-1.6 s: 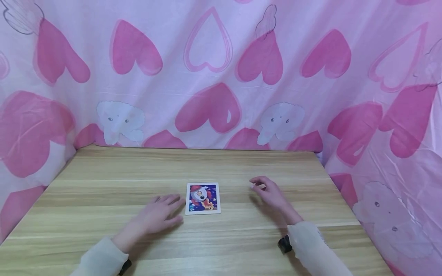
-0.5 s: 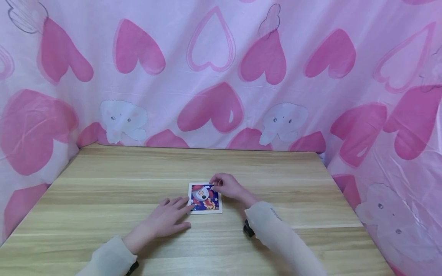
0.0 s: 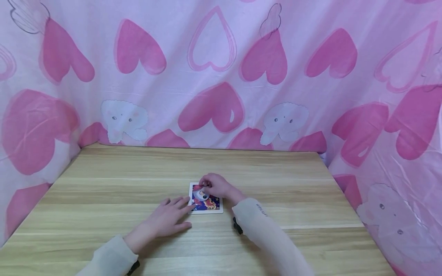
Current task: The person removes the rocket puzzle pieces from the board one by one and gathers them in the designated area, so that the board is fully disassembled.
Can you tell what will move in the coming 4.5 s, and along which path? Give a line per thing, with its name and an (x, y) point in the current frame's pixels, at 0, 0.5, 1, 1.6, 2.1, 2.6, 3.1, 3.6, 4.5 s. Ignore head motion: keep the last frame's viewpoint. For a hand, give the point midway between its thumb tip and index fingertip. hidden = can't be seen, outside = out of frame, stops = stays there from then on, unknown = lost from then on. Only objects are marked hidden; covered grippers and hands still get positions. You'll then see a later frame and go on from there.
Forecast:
red corner puzzle piece: (198, 189) (198, 189) (198, 189) (198, 189) (197, 188) (197, 187) (199, 186) (215, 182) (233, 178)
right hand: (201, 189) (197, 190) (196, 191) (197, 190) (197, 189) (196, 187) (199, 186) (214, 181) (234, 176)

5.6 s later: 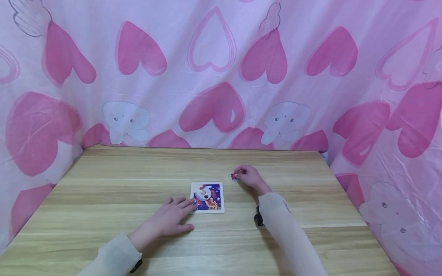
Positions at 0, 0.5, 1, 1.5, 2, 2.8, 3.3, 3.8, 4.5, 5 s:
white and purple edge puzzle piece: (207, 188) (207, 188) (207, 188) (207, 188) (207, 188) (207, 188) (207, 187) (209, 186) (229, 181) (239, 178)
right hand: (236, 175) (220, 182) (208, 188) (205, 190) (206, 191) (207, 189) (207, 187) (211, 184) (231, 180) (242, 176)

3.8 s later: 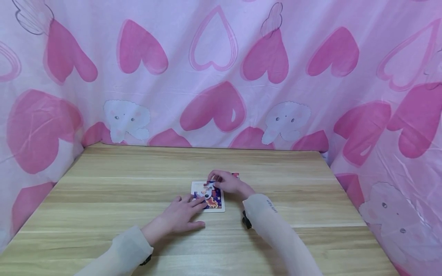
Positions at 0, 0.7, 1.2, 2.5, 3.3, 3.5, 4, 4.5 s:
white and purple edge puzzle piece: (210, 185) (229, 181) (240, 178) (250, 176) stops
right hand: (211, 184) (232, 179) (242, 176) (253, 174) (231, 183) (223, 187) (216, 188) (216, 188)

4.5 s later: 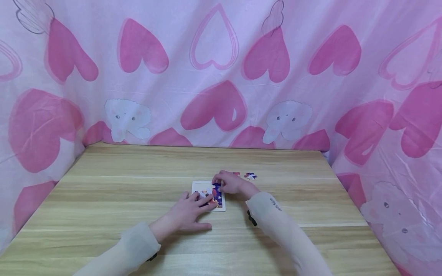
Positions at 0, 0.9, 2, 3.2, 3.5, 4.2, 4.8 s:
dark blue corner puzzle piece: (217, 186) (217, 186) (219, 184) (251, 180) (258, 180) (269, 177) (268, 177)
right hand: (216, 188) (217, 187) (220, 182) (252, 177) (260, 176) (271, 174) (267, 172)

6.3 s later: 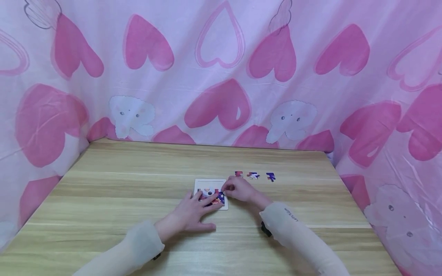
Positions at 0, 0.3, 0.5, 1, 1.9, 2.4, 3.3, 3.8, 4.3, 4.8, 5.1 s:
left hand: (219, 218) (220, 222) (220, 222) (219, 223) (219, 225) stops
right hand: (223, 194) (224, 194) (224, 194) (224, 193) (212, 187) (208, 189) (206, 191) (207, 190) (206, 190) (204, 191) (209, 188)

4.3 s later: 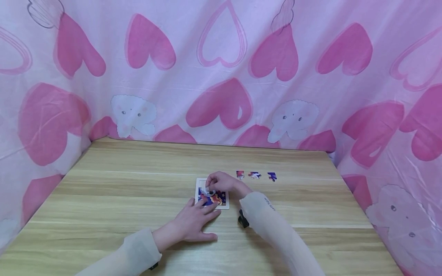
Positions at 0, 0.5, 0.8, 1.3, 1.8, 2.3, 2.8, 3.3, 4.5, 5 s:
blue and white edge puzzle piece: (203, 192) (204, 193) (208, 190) (228, 190) (242, 190) (242, 190) (240, 193) hidden hidden hidden
right hand: (207, 190) (205, 190) (210, 187) (230, 187) (244, 188) (244, 187) (228, 187) (216, 190) stops

